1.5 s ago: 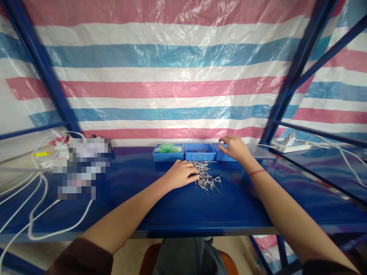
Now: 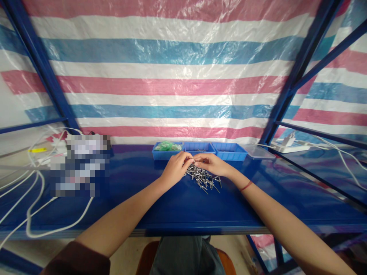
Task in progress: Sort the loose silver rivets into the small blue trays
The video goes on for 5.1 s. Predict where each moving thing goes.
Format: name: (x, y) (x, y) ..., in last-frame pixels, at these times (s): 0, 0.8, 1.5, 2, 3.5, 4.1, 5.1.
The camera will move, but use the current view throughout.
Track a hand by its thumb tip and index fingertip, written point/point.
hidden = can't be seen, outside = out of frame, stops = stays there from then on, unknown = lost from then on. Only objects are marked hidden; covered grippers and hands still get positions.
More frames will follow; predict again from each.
silver rivet: (193, 159) (219, 140) hidden hidden hidden hidden hidden
left hand: (193, 160)/(193, 161) (193, 167)/(194, 168) (192, 164)/(193, 166) (193, 160)/(192, 157) (193, 174)/(199, 175) (190, 168)/(194, 168) (197, 162)/(197, 163)
right hand: (195, 164)/(191, 164) (218, 142)/(217, 143) (205, 157)/(202, 155) (195, 162)/(192, 163) (224, 142)/(224, 141) (204, 156)/(199, 154) (196, 159)/(195, 158)

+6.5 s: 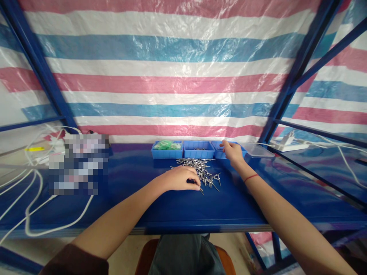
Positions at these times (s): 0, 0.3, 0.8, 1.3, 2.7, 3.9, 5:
silver rivet: (201, 191) (197, 177) (192, 157) (194, 156) hidden hidden hidden
left hand: (200, 189)/(201, 187) (199, 177)/(198, 180) (192, 157)/(193, 162) (194, 158)/(196, 160) (201, 183)/(203, 179) (196, 162)/(196, 163) (191, 155)/(190, 155)
right hand: (222, 140)/(218, 147) (204, 149)/(205, 156) (194, 156)/(191, 154) (193, 156)/(193, 156) (226, 143)/(228, 149) (195, 163)/(191, 160) (195, 159)/(194, 159)

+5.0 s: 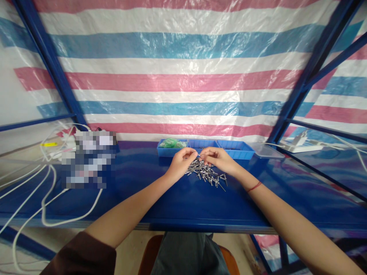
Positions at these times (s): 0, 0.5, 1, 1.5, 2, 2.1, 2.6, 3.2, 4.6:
silver rivet: (199, 156) (199, 156) (200, 153) (234, 138) hidden hidden hidden hidden hidden
silver rivet: hidden hidden hidden hidden hidden hidden (201, 166) (203, 157) hidden
left hand: (197, 154)/(196, 154) (199, 155)/(198, 154) (198, 155)/(199, 154) (202, 167)/(205, 168) (204, 175)/(205, 175) (203, 174)/(206, 174) (199, 167)/(203, 167) (203, 161)/(204, 161) (207, 180)/(208, 179)
right hand: (201, 158)/(200, 158) (200, 159)/(198, 162) (202, 155)/(201, 154) (233, 138)/(232, 140) (228, 143)/(225, 142) (223, 144)/(220, 144) (212, 155)/(207, 155) (204, 158)/(202, 158) (231, 143)/(231, 143)

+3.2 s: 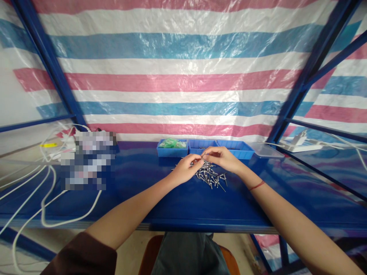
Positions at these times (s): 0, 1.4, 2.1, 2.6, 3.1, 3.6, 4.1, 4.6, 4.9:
silver rivet: hidden hidden (202, 161) (200, 156) (200, 154) (224, 141) hidden hidden hidden
left hand: (203, 161)/(204, 161) (206, 180)/(208, 179) (202, 162)/(204, 164) (201, 160)/(201, 159) (200, 159)/(200, 157) (200, 163)/(203, 161) (198, 169)/(198, 170) (196, 160)/(196, 162) (199, 159)/(199, 158)
right hand: (203, 158)/(202, 158) (231, 143)/(230, 143) (208, 154)/(205, 155) (203, 154)/(201, 155) (202, 155)/(200, 155) (224, 142)/(223, 146) (224, 144)/(223, 144) (201, 163)/(199, 164) (199, 162)/(197, 163)

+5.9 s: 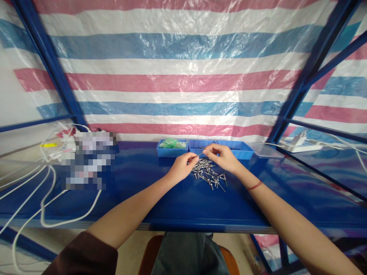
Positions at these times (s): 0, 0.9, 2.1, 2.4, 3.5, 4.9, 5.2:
silver rivet: hidden hidden (198, 158) (200, 155) (223, 139) hidden hidden
left hand: (198, 159)/(199, 158) (196, 168)/(196, 170) (196, 158)/(197, 159) (198, 157)/(198, 154) (201, 167)/(201, 160) (199, 168)/(199, 168) (199, 163)/(200, 162)
right hand: (205, 151)/(205, 153) (224, 145)/(222, 145) (200, 160)/(199, 161) (200, 158)/(198, 159) (223, 140)/(222, 142) (203, 165)/(202, 167) (200, 162)/(200, 166)

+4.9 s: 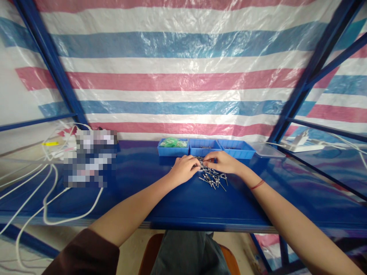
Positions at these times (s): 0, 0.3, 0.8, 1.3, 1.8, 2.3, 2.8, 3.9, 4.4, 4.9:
pile of silver rivets: (212, 175) (212, 175) (212, 175) (212, 175) (212, 175) (206, 174) (202, 171) (197, 171) stops
silver rivet: hidden (201, 159) (200, 154) (200, 151) (219, 140) hidden hidden hidden hidden hidden
left hand: (199, 167)/(200, 167) (199, 162)/(201, 161) (198, 154)/(197, 153) (198, 153)/(198, 151) (198, 160)/(200, 153) (212, 192)/(214, 170) (204, 179)/(207, 164) (195, 160)/(198, 160) stops
right hand: (204, 164)/(203, 166) (201, 161)/(201, 165) (201, 157)/(201, 159) (202, 154)/(202, 156) (219, 141)/(220, 145) (220, 149)/(220, 147) (208, 182)/(208, 166) (198, 161)/(198, 163) (199, 159)/(197, 159) (198, 160)/(196, 159)

